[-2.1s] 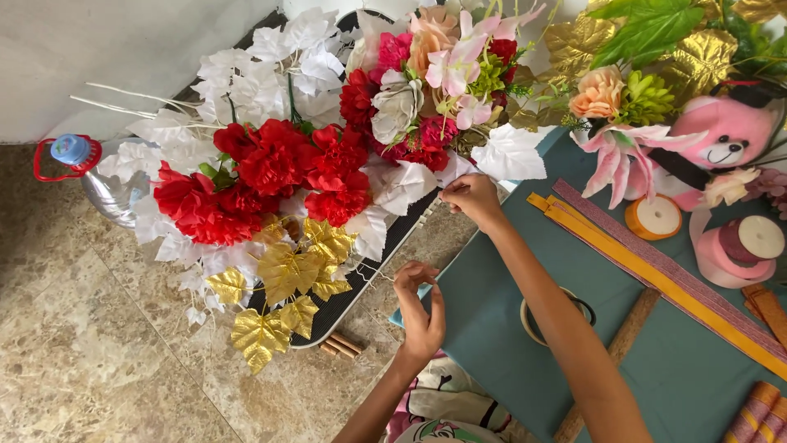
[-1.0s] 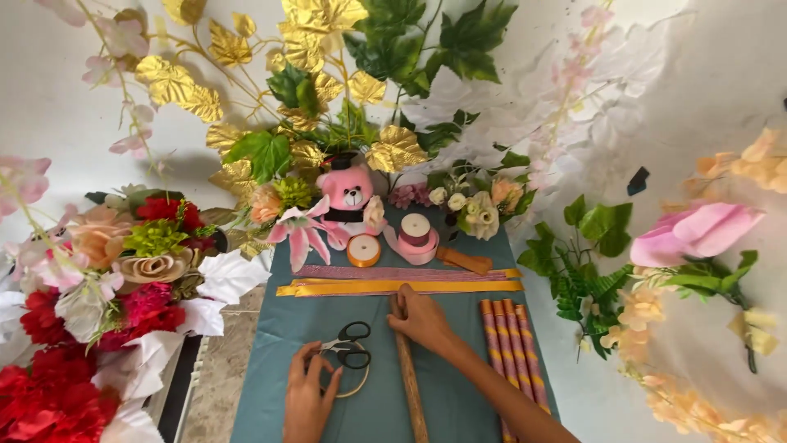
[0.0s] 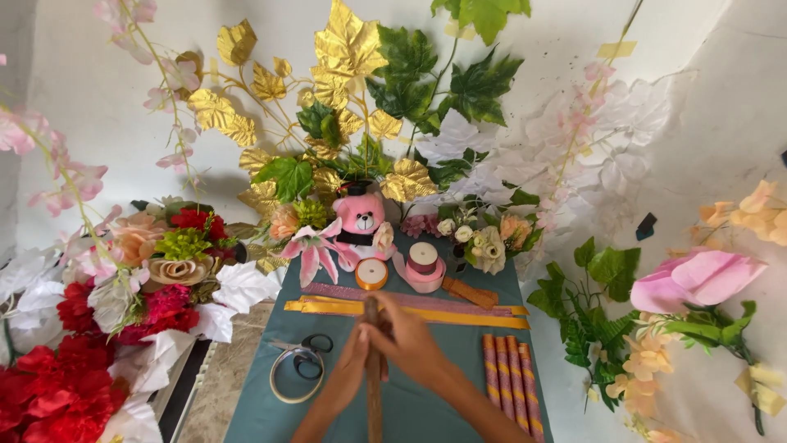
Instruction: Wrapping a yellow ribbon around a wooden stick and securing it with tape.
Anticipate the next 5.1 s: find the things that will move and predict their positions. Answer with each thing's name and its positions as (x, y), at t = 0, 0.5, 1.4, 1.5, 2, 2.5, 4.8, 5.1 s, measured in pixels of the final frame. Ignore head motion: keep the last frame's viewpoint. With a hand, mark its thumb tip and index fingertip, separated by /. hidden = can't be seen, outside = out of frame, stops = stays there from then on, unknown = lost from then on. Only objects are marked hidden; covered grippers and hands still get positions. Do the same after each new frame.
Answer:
wooden stick: (374, 375) (366, 373) (351, 357) (352, 358) (363, 356) (374, 355) (373, 365) (372, 369)
yellow ribbon strip: (412, 314) (412, 314) (422, 305) (423, 305) (418, 301) (541, 366) hidden hidden
left hand: (364, 333)/(384, 324) (355, 302)/(368, 328) (333, 288)/(349, 319) (329, 289)/(348, 317) (342, 291)/(368, 310) (366, 293)/(374, 290) (380, 294)/(393, 293) (380, 298)/(388, 295)
right hand: (364, 330)/(366, 295) (365, 276)/(359, 272) (312, 298)/(317, 293) (310, 298)/(317, 293) (368, 261)/(369, 252) (508, 422)/(522, 381) unknown

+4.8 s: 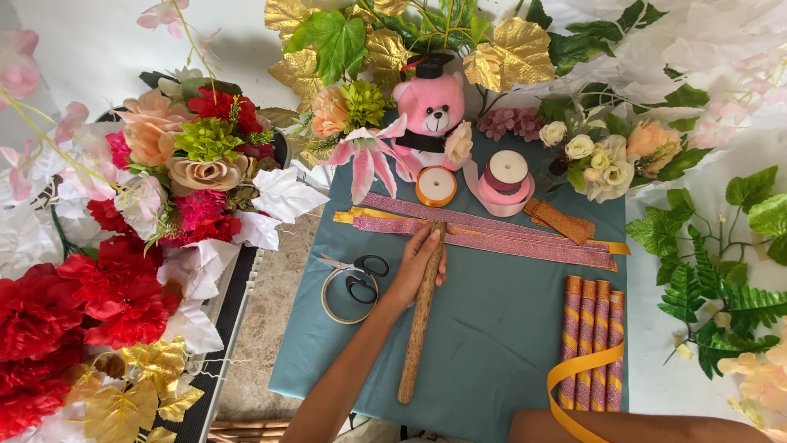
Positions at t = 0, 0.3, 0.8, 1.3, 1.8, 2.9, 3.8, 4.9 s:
wooden stick: (421, 314) (419, 315) (419, 312) (420, 315) (421, 315) (422, 316) (416, 327) (454, 278)
yellow ribbon strip: hidden hidden (497, 309) (491, 309) (491, 309) (491, 308) (456, 330) (504, 316)
left hand: (437, 232)/(452, 230) (435, 234)/(445, 231) (425, 227)/(436, 227) (429, 230)/(437, 225) (428, 230)/(438, 225) (436, 233)/(449, 231) (430, 244)/(441, 248) (464, 228)/(473, 217)

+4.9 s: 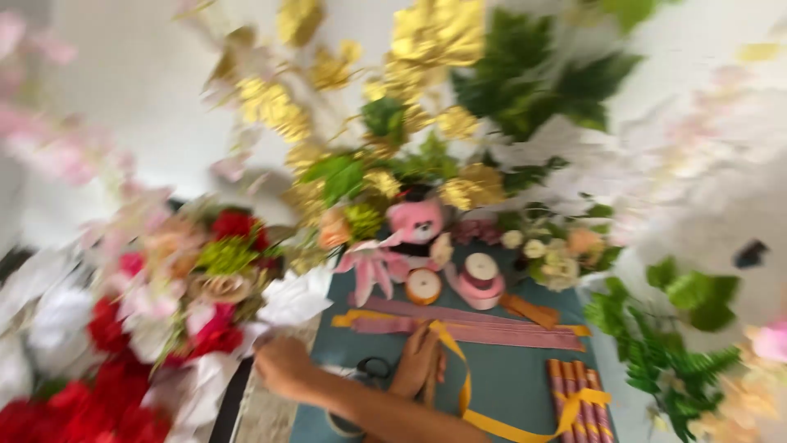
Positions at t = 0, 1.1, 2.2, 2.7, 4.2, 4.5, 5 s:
wooden stick: (430, 384) (418, 412) (421, 428) (422, 425) (423, 433) (422, 436) (429, 430)
yellow ribbon strip: (482, 421) (509, 436) (476, 426) (476, 424) (472, 421) (519, 439) (527, 436)
left hand: (434, 332)/(441, 323) (429, 342)/(436, 335) (438, 345)/(441, 346) (437, 344)/(442, 337) (407, 331)/(426, 356) (408, 335)/(424, 359) (416, 336)/(427, 340)
right hand: (266, 363)/(268, 364) (415, 325)/(417, 322) (436, 331)/(445, 335) (435, 335)/(426, 345) (425, 351)/(429, 357) (433, 348)/(437, 350) (436, 351)/(441, 343)

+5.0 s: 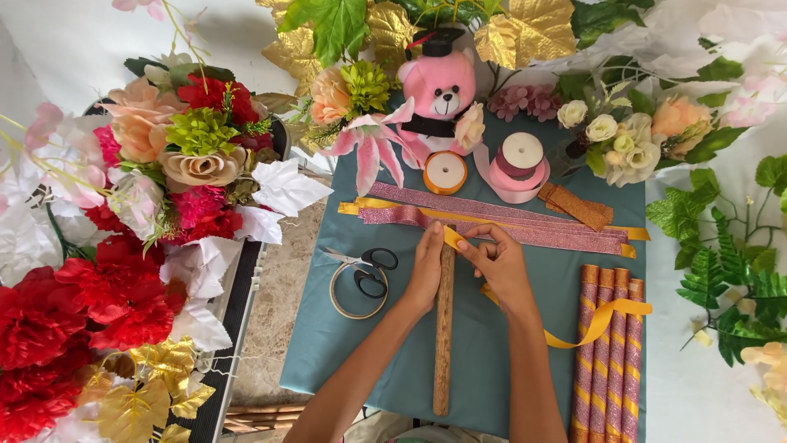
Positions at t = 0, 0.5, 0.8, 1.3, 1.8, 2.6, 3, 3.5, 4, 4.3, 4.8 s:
wooden stick: (444, 321) (445, 320) (440, 321) (449, 308) (447, 303) (459, 296) (464, 302) stops
yellow ribbon strip: (550, 338) (550, 339) (547, 335) (541, 328) (548, 325) (551, 321) (549, 322) (549, 324) (550, 315) (552, 304) (553, 308)
left hand: (437, 227)/(451, 232) (433, 226)/(452, 235) (434, 222)/(456, 233) (456, 237)/(462, 213) (474, 260)/(473, 216) (475, 254)/(476, 211) (482, 264)/(479, 215) (475, 259)/(469, 213) (475, 260)/(474, 218) (469, 254)/(471, 217) (472, 253)/(472, 216)
right hand: (460, 244)/(466, 235) (454, 251)/(464, 238) (448, 252)/(444, 253) (467, 241)/(468, 240) (476, 235)/(472, 233) (474, 236)/(464, 236) (481, 233)/(472, 229) (474, 235)/(463, 233) (474, 237)/(477, 242) (476, 240)/(478, 259) (502, 228)/(494, 248)

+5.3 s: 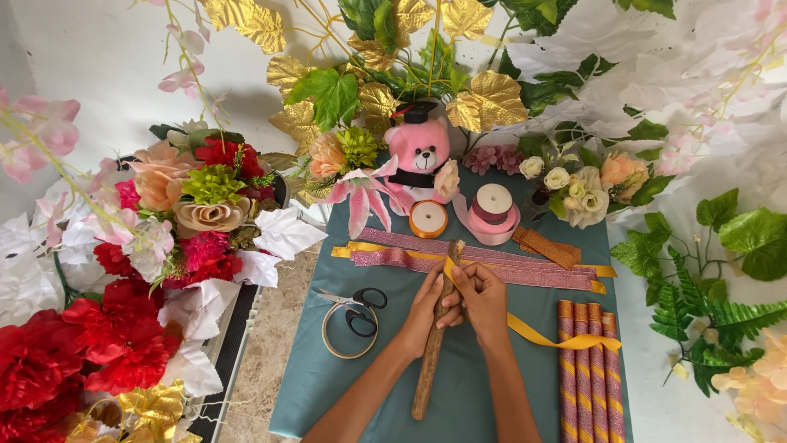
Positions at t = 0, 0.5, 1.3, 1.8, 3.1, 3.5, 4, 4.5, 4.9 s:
wooden stick: (435, 335) (427, 337) (426, 339) (422, 348) (444, 299) (442, 293) (444, 300) (439, 310) (445, 306)
left hand: (440, 279)/(448, 257) (417, 278)/(442, 275) (413, 263)/(430, 282) (415, 271)/(441, 278) (446, 292)/(445, 264) (445, 292)/(441, 268) (443, 289)/(445, 273) (437, 284)/(444, 270) (448, 286)/(450, 271)
right hand: (455, 268)/(455, 284) (440, 276)/(445, 292) (436, 280)/(441, 293) (433, 286)/(429, 284) (452, 275)/(444, 279) (448, 275)/(443, 278) (450, 278)/(445, 283) (447, 279)/(444, 289) (450, 277)/(451, 285)

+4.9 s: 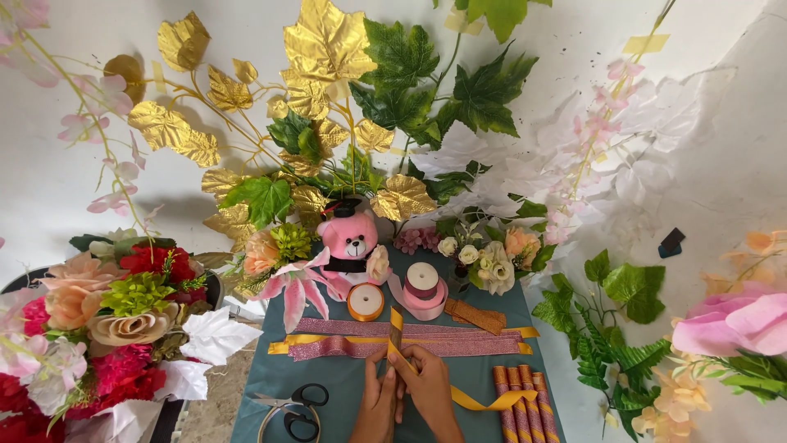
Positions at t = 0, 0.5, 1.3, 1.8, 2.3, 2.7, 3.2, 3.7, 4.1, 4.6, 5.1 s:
yellow ribbon strip: (465, 400) (469, 398) (469, 404) (472, 402) (467, 395) (471, 398) (472, 401) (470, 402) (467, 401) (469, 397) (462, 384)
left hand: (391, 366)/(392, 350) (384, 364)/(392, 351) (396, 371)/(387, 341) (393, 371)/(390, 337) (400, 374)/(393, 337) (398, 371)/(390, 333) (402, 372)/(388, 332) (399, 373)/(389, 334) (399, 372)/(390, 333) (392, 369)/(388, 332) (389, 369)/(395, 340)
right hand: (391, 357)/(393, 364) (392, 359)/(386, 364) (394, 356)/(395, 361) (395, 357)/(392, 366) (394, 354)/(395, 354) (398, 357)/(406, 369) (409, 351)/(414, 363) (403, 354)/(411, 367) (403, 353)/(409, 364) (399, 354)/(400, 347) (396, 357)/(395, 348)

